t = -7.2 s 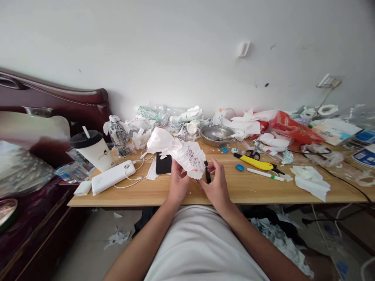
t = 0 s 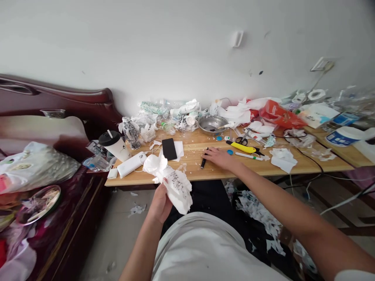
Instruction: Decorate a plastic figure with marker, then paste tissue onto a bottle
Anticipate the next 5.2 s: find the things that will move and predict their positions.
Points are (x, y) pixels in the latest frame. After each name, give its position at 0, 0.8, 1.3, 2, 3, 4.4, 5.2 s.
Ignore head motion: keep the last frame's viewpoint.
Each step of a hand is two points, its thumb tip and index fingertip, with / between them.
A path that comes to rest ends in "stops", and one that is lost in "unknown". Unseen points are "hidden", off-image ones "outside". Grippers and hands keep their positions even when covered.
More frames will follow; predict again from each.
white tissue-covered bottle figure: (170, 181) (187, 182) (190, 186) (190, 187) (191, 190) (189, 195) (188, 194)
black marker pen: (204, 158) (213, 205) (207, 204) (207, 210) (213, 231) (226, 245) (226, 243)
left hand: (165, 176)/(174, 174) (192, 187)/(190, 182) (192, 191)/(193, 189) (188, 186)/(191, 190) (197, 196)/(193, 191) (193, 199)/(193, 197) (191, 201)/(192, 197)
right hand: (211, 159)/(203, 157) (205, 209)/(200, 196) (203, 210)/(195, 196) (203, 213)/(194, 201) (210, 232)/(198, 219) (216, 237)/(206, 223) (215, 237)/(207, 222)

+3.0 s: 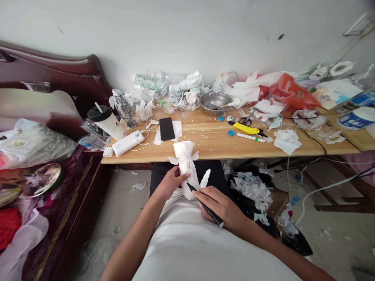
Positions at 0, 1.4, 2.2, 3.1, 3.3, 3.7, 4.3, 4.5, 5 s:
white tissue-covered bottle figure: (187, 168) (184, 173) (184, 172) (182, 172) (183, 172) (182, 172) (181, 173) (181, 173) (174, 163)
black marker pen: (206, 206) (214, 211) (214, 209) (216, 217) (215, 210) (217, 214) (215, 212) (214, 213) (226, 225)
left hand: (192, 173)/(188, 169) (188, 177)/(188, 175) (186, 178)/(188, 175) (182, 180)/(185, 176) (182, 179)/(186, 176) (183, 180)/(186, 175) (183, 179)/(185, 175) (183, 178)/(185, 175) (175, 167)/(178, 164)
right hand: (203, 206)/(192, 194) (208, 210)/(200, 197) (208, 210)/(201, 197) (207, 214)/(199, 203) (208, 210)/(201, 199) (208, 212)/(201, 202) (208, 211)/(200, 202) (208, 211)/(201, 204) (214, 211)/(209, 200)

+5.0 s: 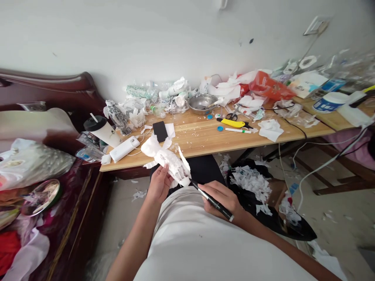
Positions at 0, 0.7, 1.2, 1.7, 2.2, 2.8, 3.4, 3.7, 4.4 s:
white tissue-covered bottle figure: (168, 160) (164, 160) (164, 162) (164, 162) (159, 164) (156, 151) (154, 138) stops
black marker pen: (212, 201) (210, 195) (210, 206) (209, 201) (210, 199) (206, 134) (180, 133) stops
left hand: (168, 163)/(172, 161) (166, 165)/(167, 161) (167, 168)/(167, 163) (167, 166)/(168, 163) (159, 162)/(164, 161) (158, 153)/(160, 149) (157, 142)/(160, 140) (161, 141)/(161, 139) (161, 144)/(156, 139)
right hand: (207, 197)/(199, 186) (207, 196)/(204, 183) (204, 202)/(198, 191) (204, 198)/(198, 187) (206, 197)/(203, 186) (205, 133)/(204, 128) (202, 134)/(200, 125) (182, 152)/(181, 133) (182, 147)/(184, 137)

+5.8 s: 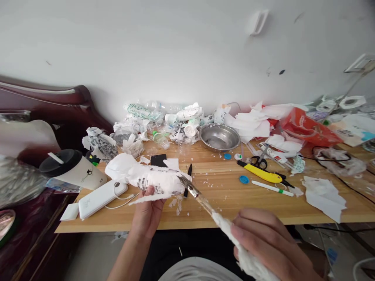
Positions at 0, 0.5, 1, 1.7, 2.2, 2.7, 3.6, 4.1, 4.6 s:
white tissue-covered bottle figure: (146, 177) (144, 179) (140, 180) (141, 180) (140, 183) (140, 185) (137, 188) (137, 186) (146, 184)
paintbrush with tissue-wrapped handle: (220, 220) (219, 214) (214, 220) (214, 214) (211, 219) (213, 211) (216, 241) stops
left hand: (153, 182)/(152, 174) (154, 188)/(151, 184) (158, 190)/(152, 179) (152, 188)/(149, 180) (160, 193)/(151, 181) (161, 194)/(153, 182) (152, 202)/(150, 178) (154, 204)/(153, 180) (152, 201)/(156, 183)
right hand: (243, 240)/(240, 229) (234, 229)/(232, 218) (229, 237)/(215, 227) (228, 227)/(214, 216) (226, 233)/(216, 226) (228, 227)/(218, 218) (246, 252)/(235, 243) (237, 254)/(226, 254) (245, 260)/(229, 256)

